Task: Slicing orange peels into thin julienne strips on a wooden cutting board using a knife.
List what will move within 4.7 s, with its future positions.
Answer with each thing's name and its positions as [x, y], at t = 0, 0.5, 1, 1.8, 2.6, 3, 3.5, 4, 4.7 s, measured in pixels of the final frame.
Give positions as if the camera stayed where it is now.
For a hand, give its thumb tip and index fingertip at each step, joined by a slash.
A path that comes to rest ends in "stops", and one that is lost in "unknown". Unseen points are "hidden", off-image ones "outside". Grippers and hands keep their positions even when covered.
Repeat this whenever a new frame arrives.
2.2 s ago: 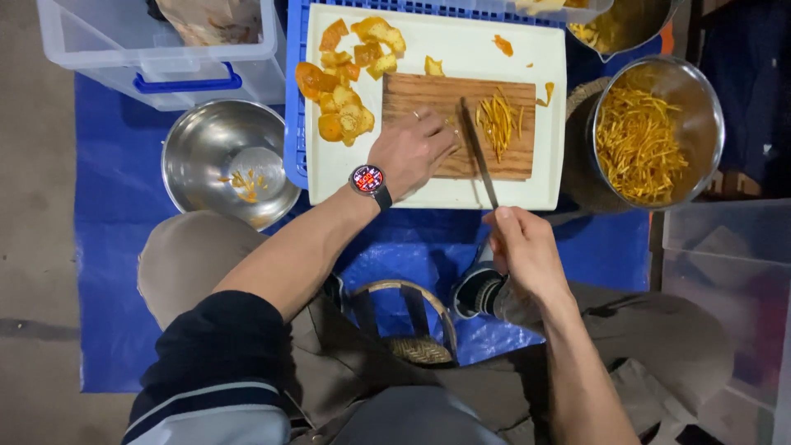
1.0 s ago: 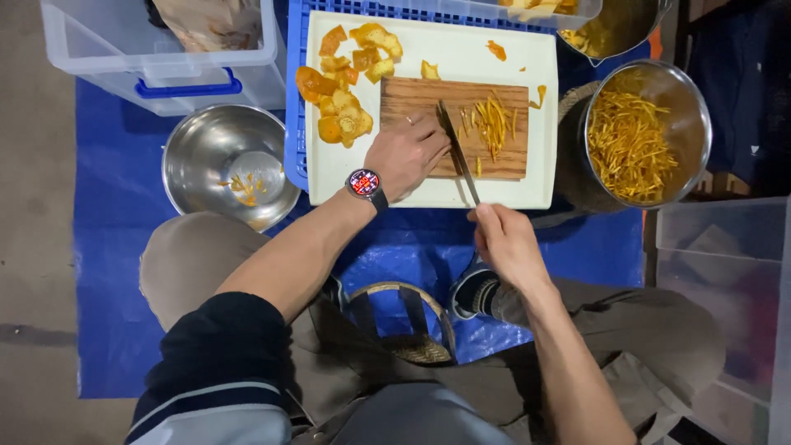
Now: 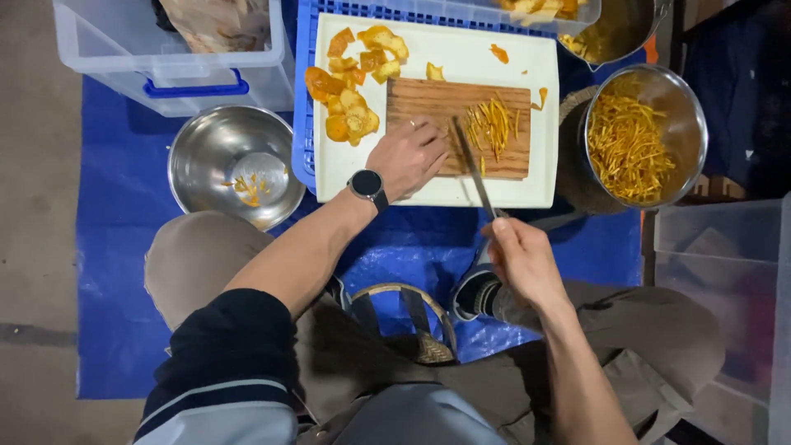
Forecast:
kitchen knife: [477, 180] [463, 178] [498, 173] [522, 172] [513, 183] [539, 177] [515, 180] [535, 181] [537, 181]
partly sliced orange peel: [444, 136] [443, 143] [468, 141] hidden hidden hidden hidden hidden hidden
left hand: [450, 150]/[440, 150] [448, 144]/[439, 145] [461, 160]/[463, 142] [477, 135]/[474, 132] [409, 51]/[432, 32] outside [369, 65]/[382, 58] [399, 63]/[399, 60] [416, 82]/[411, 66]
right hand: [500, 224]/[481, 246] [478, 216]/[467, 239] [516, 209]/[505, 238] [536, 215]/[536, 215] [532, 211]/[516, 220] [547, 212]/[529, 228] [522, 217]/[512, 239] [539, 221]/[527, 232] [541, 222]/[530, 229]

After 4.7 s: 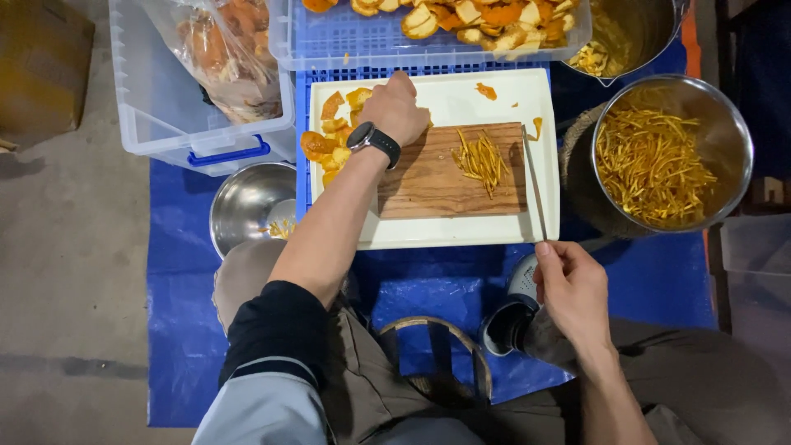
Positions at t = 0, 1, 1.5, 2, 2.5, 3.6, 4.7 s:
kitchen knife: [538, 204] [474, 220] [470, 205] [462, 217] [464, 212] [455, 221] [436, 195]
small pale orange peel piece: hidden [437, 164] [439, 167] [430, 181] [432, 174] [426, 173] hidden
left hand: [414, 114]/[410, 99] [420, 165]/[426, 154] [429, 180]/[429, 165] [432, 185]/[423, 183] [432, 181]/[430, 180] [425, 179]/[422, 180] [424, 176]/[417, 178]
right hand: [542, 248]/[535, 254] [492, 251]/[481, 281] [489, 233]/[477, 266] [482, 248]/[483, 285] [490, 243]/[484, 276] [473, 259]/[469, 277] [454, 227]/[447, 257]

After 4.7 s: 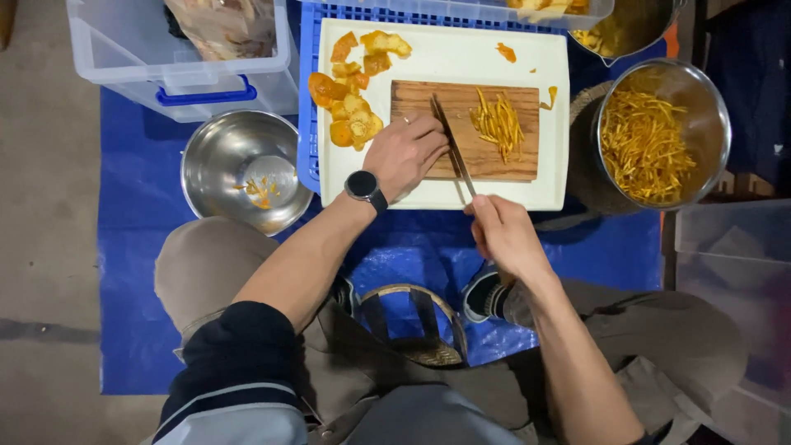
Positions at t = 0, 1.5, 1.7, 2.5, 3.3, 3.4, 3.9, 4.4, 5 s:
kitchen knife: [461, 164] [472, 179] [472, 181] [475, 182] [467, 176] [460, 163] [467, 182] [471, 190] [465, 185]
right hand: [479, 197]/[467, 228] [497, 221]/[476, 232] [494, 224]/[476, 236] [498, 223]/[482, 239] [484, 215]/[471, 238] [474, 202]/[461, 220] [487, 221]/[470, 241] [491, 228]/[473, 245] [486, 221]/[469, 243]

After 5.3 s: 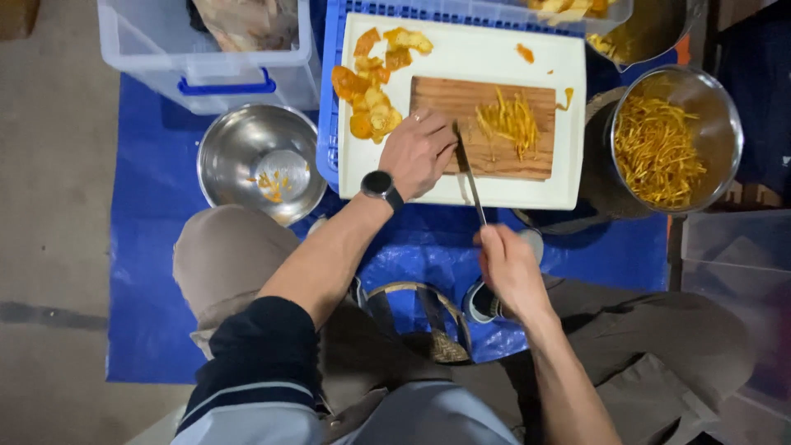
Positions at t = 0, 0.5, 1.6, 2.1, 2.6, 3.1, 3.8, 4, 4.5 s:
kitchen knife: [472, 188] [495, 176] [467, 190] [520, 179] [515, 173] [524, 181] [516, 184] [515, 180] [515, 188]
left hand: [458, 143]/[450, 147] [451, 143]/[449, 141] [453, 147]/[449, 146] [486, 158]/[493, 148] [481, 109]/[508, 98] [357, 41]/outside [380, 128]/[383, 92] [373, 110]/[381, 98] [432, 121]/[432, 111]
right hand: [484, 232]/[472, 248] [515, 218]/[493, 231] [473, 227]/[459, 243] [527, 221]/[526, 231] [535, 215]/[534, 221] [554, 213]/[542, 231] [546, 212]/[537, 226] [545, 215]/[541, 232] [539, 220]/[523, 235]

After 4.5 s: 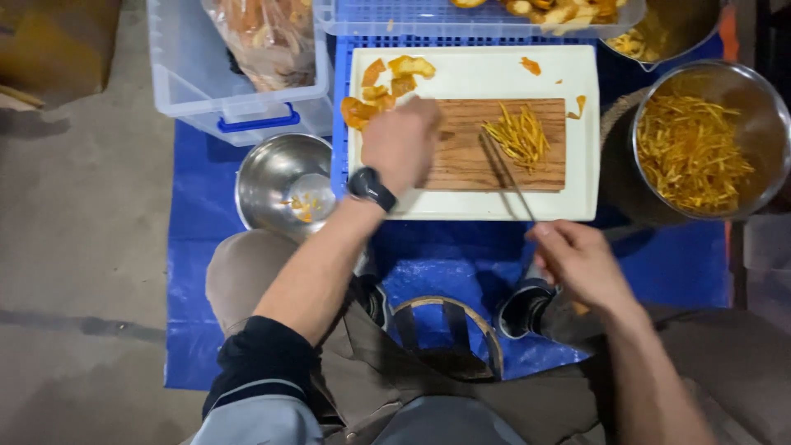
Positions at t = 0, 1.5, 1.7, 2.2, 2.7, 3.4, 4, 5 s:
kitchen knife: [518, 194] [499, 192] [498, 194] [495, 202] [490, 191] [487, 190] [491, 191] [494, 192]
left hand: [429, 132]/[430, 123] [472, 166]/[465, 166] stops
right hand: [543, 227]/[529, 243] [524, 230]/[508, 245] [523, 230]/[507, 249] [513, 240]/[510, 251] [505, 226]/[505, 240] [499, 221]/[502, 245] [515, 237]/[511, 274] [520, 225]/[506, 255]

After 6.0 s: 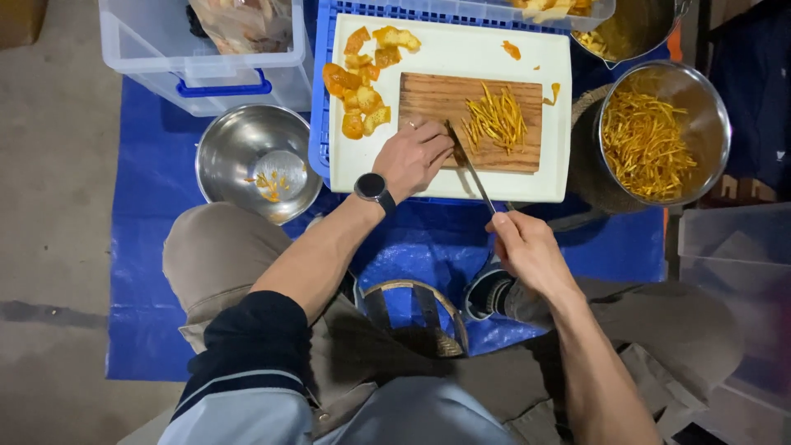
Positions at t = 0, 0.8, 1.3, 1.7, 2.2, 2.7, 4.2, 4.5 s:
kitchen knife: [478, 182] [471, 169] [472, 173] [485, 172] [465, 165] [469, 179] [490, 174] [473, 180]
right hand: [498, 216]/[492, 256] [488, 199]/[481, 239] [492, 208]/[488, 242] [506, 202]/[494, 239] [483, 198]/[476, 234] [488, 215]/[481, 250] [509, 206]/[499, 243] [494, 216]/[488, 254]

